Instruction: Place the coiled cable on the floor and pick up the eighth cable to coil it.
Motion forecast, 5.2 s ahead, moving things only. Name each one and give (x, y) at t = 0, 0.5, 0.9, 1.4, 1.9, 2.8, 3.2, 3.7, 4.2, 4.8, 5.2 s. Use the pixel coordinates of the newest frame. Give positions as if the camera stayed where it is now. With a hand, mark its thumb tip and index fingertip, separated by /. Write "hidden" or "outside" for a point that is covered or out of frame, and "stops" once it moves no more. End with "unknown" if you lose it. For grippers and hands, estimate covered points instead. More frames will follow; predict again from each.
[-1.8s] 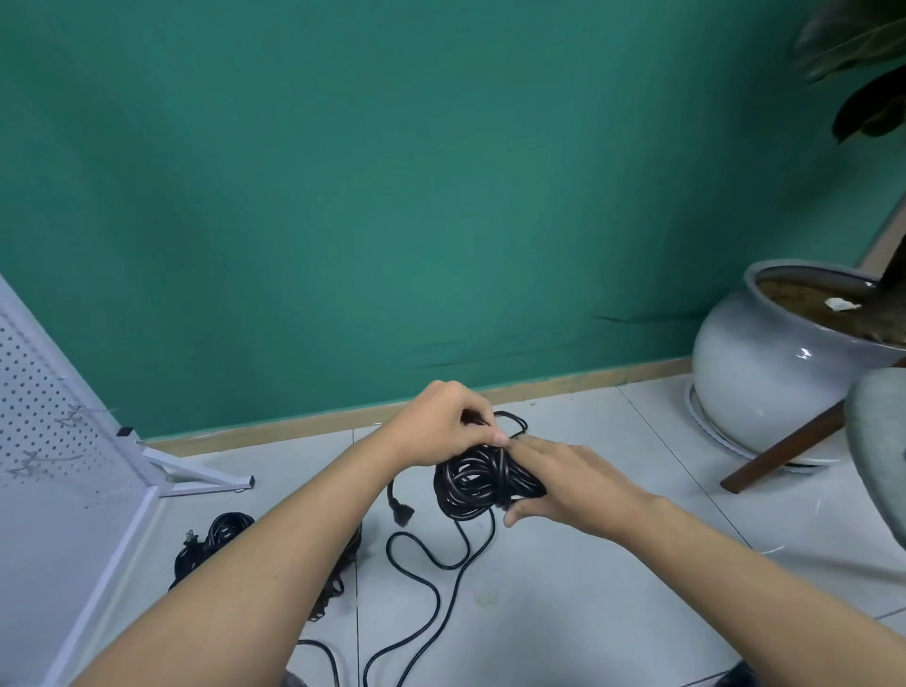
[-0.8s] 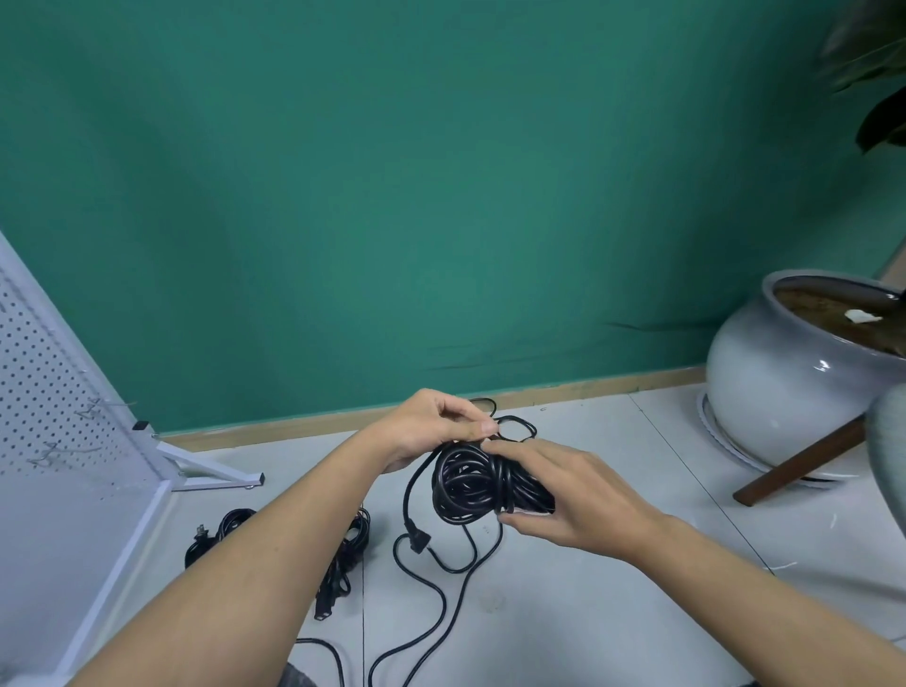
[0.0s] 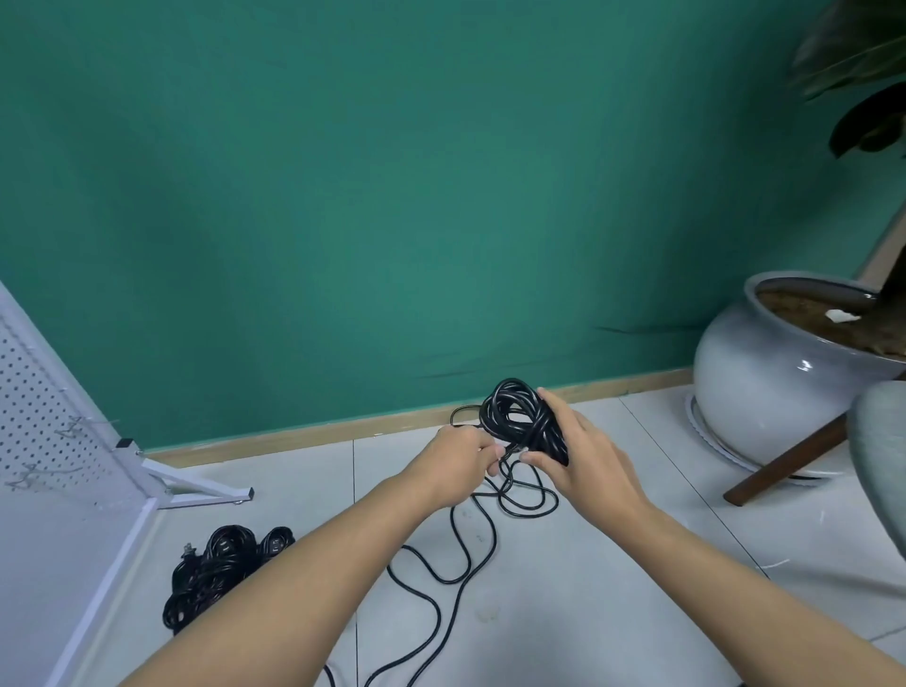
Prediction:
thick coiled black power cable: (524, 421) (525, 432) (501, 471) (493, 466) (503, 429) (542, 421) (546, 438) (558, 453) (547, 475) (548, 462) (544, 456)
left hand: (496, 440)/(491, 470) (513, 457)/(496, 469) (512, 445)/(488, 428) (483, 418)/(497, 420) (475, 429)/(490, 432) (502, 415)/(521, 411) (519, 415)/(527, 418) (533, 430)/(533, 433) (530, 440)/(525, 434) (527, 428)/(521, 418) (531, 434)/(515, 444)
right hand: (522, 450)/(540, 388) (529, 458)/(535, 403) (511, 493)/(494, 431) (511, 494)/(494, 423) (509, 469)/(505, 399) (546, 423)/(536, 390) (529, 423)/(531, 415) (538, 425)/(551, 392) (541, 446)/(537, 418) (548, 429)/(550, 408) (546, 421)/(550, 405)

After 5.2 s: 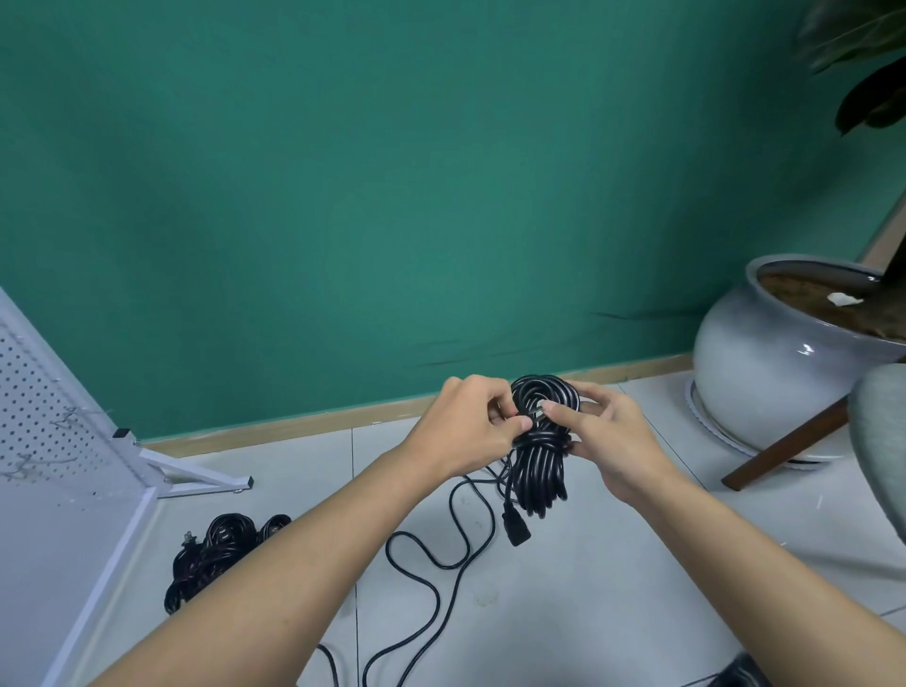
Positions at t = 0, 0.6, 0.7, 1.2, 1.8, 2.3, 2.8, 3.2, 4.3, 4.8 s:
thick coiled black power cable: (539, 442) (524, 448) (523, 446) (501, 462) (492, 464) (494, 474) (507, 456) (507, 444) (494, 451) (496, 455)
left hand: (526, 419)/(509, 430) (510, 418)/(489, 431) (513, 414)/(489, 426) (496, 423)/(477, 429) (488, 426)/(479, 434) (523, 410)/(497, 446) (516, 397)/(508, 427) (511, 389)/(516, 413) (488, 419)/(495, 406) (488, 422)/(498, 411)
right hand: (541, 407)/(546, 390) (517, 423)/(530, 388) (513, 420)/(531, 379) (502, 435)/(521, 387) (504, 440)/(521, 393) (500, 444)/(519, 400) (518, 413)/(535, 383) (519, 405)/(507, 417) (504, 419)/(505, 420) (506, 424)/(501, 419)

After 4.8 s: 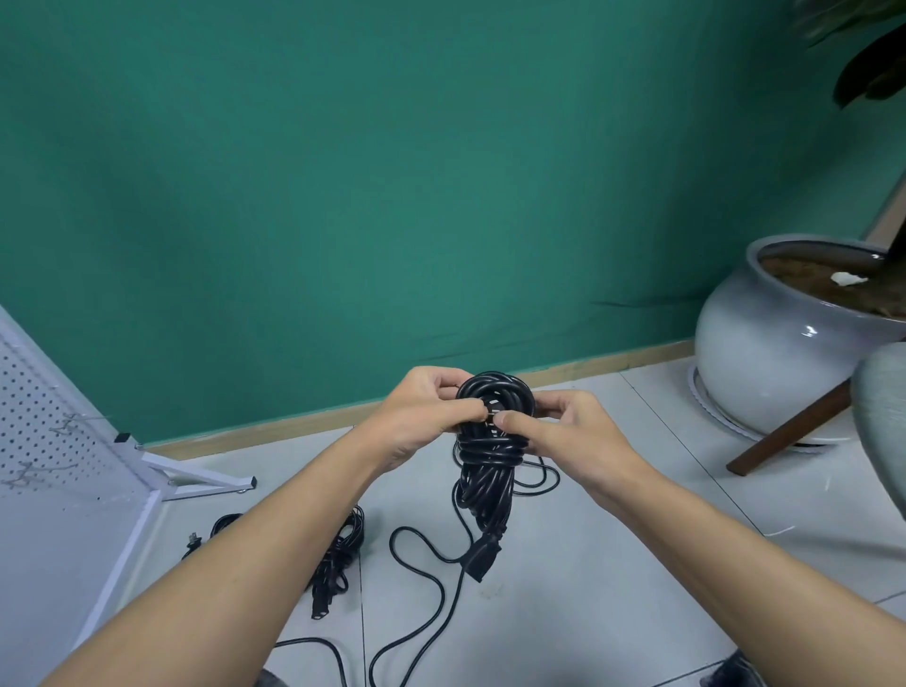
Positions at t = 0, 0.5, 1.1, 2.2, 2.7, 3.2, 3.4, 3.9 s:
thick coiled black power cable: (490, 449) (494, 450) (489, 460) (463, 445) (445, 449) (403, 468) (402, 468) (382, 488)
left hand: (480, 415)/(491, 404) (489, 424)/(492, 404) (479, 435)/(488, 408) (456, 399)/(453, 382) (443, 419)/(440, 390) (395, 434)/(383, 422) (388, 437)/(373, 427) (350, 452)/(322, 455)
right hand: (498, 417)/(493, 412) (503, 427)/(498, 402) (501, 432)/(493, 411) (490, 402)/(469, 406) (463, 400)/(443, 401) (402, 426)/(406, 385) (373, 497)/(384, 405) (360, 515)/(349, 433)

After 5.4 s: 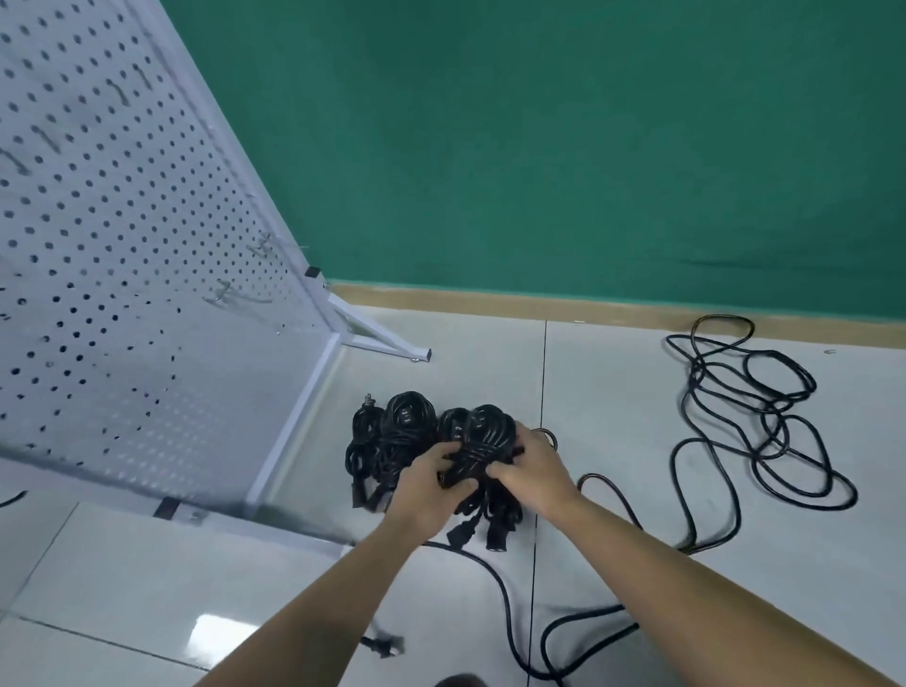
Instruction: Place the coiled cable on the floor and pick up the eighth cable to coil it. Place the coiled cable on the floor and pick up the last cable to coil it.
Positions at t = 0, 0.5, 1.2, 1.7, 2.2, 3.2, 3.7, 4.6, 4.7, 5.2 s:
thick coiled black power cable: (481, 450) (506, 462) (544, 563) stops
long black power cable: (743, 432) (743, 432) (743, 432) (733, 475) (729, 468) outside outside outside outside outside
left hand: (473, 481)/(462, 446) (486, 488)/(480, 448) (562, 672)/(578, 645) (565, 660)/(579, 656) (650, 635)/(657, 628) unknown
right hand: (489, 474)/(487, 442) (526, 482)/(519, 440) (643, 682)/(627, 639) outside (731, 684)/outside unknown

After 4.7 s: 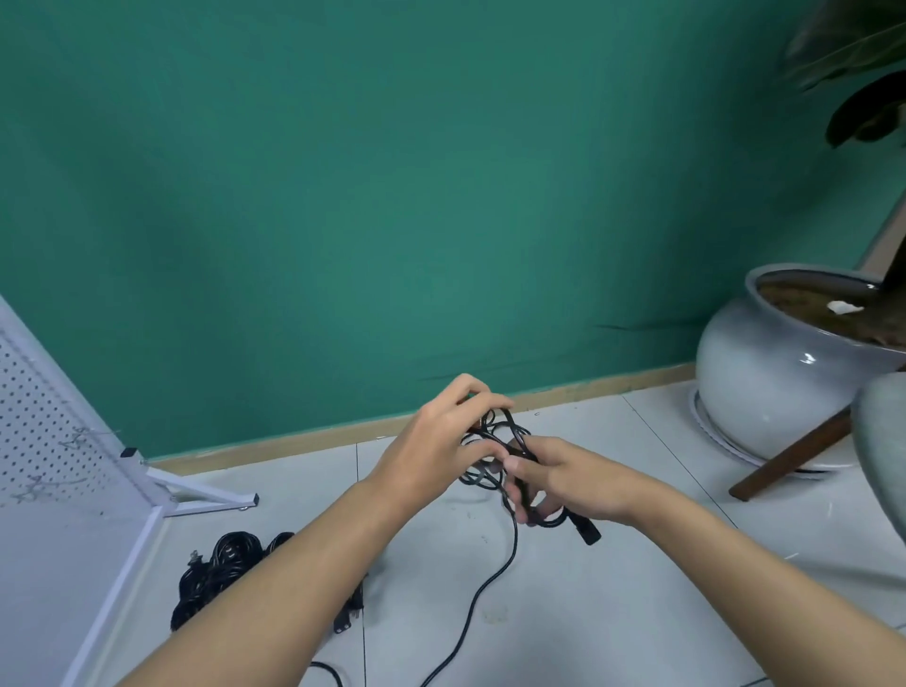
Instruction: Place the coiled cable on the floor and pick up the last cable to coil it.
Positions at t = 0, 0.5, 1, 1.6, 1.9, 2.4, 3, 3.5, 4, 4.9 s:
long black power cable: (518, 473) (509, 462) (508, 477) (512, 443) (522, 443) (576, 427) (554, 455) (548, 489) (547, 485) (541, 436)
left hand: (504, 442)/(511, 405) (483, 443)/(490, 405) (504, 449)/(470, 451) (475, 398)/(486, 403) (492, 395)/(488, 405) (540, 484)/(557, 466) (529, 451)/(523, 446) (528, 458)/(529, 443) (516, 453)/(527, 442) (505, 400)/(509, 390)
right hand: (504, 460)/(505, 477) (491, 468)/(511, 478) (509, 483)/(523, 497) (510, 432)/(498, 441) (515, 431)/(498, 442) (570, 408)/(582, 440) (546, 443)/(547, 461) (518, 479)/(531, 498) (521, 491)/(536, 499) (541, 430)/(523, 428)

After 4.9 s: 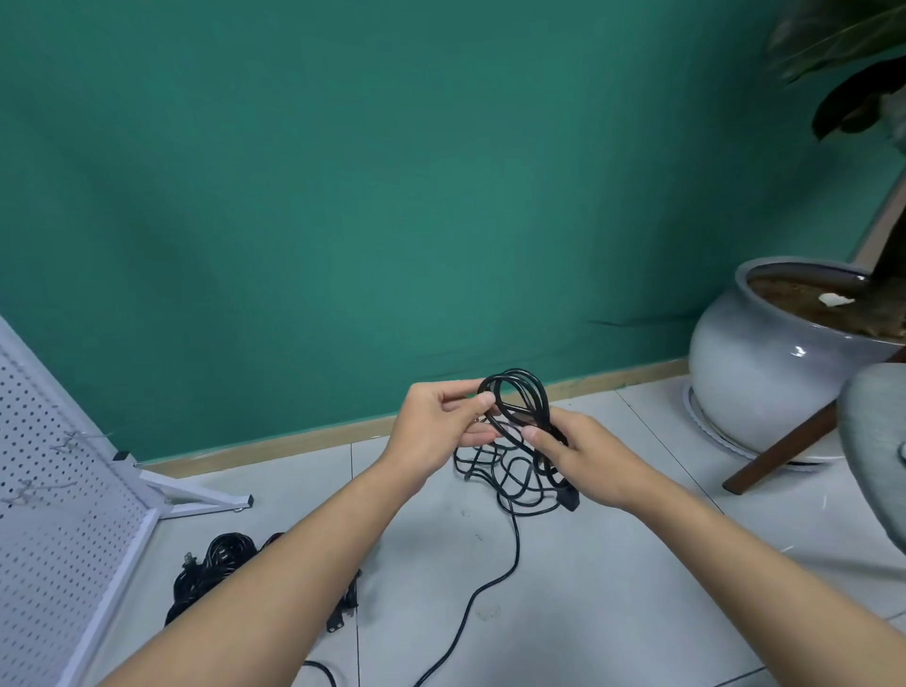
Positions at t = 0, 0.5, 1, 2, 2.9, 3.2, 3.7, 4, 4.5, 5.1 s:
long black power cable: (529, 432) (534, 429) (544, 413) (539, 441) (534, 435) (532, 435) (555, 401) (585, 385) (528, 439) (524, 433)
left hand: (488, 397)/(493, 386) (489, 442)/(512, 418) (500, 519)/(495, 521) (480, 410)/(483, 408) (494, 395)/(491, 401) (496, 389)/(491, 399) (521, 477)/(525, 479) (513, 481)/(499, 492) (502, 421)/(493, 419) (496, 444)/(499, 449)
right hand: (524, 426)/(506, 424) (527, 427)/(530, 450) (535, 409)/(532, 433) (532, 446)/(544, 466) (518, 434)/(503, 421) (514, 434)/(504, 430) (537, 392)/(532, 399) (570, 370)/(579, 393) (516, 436)/(513, 446) (515, 430)/(523, 450)

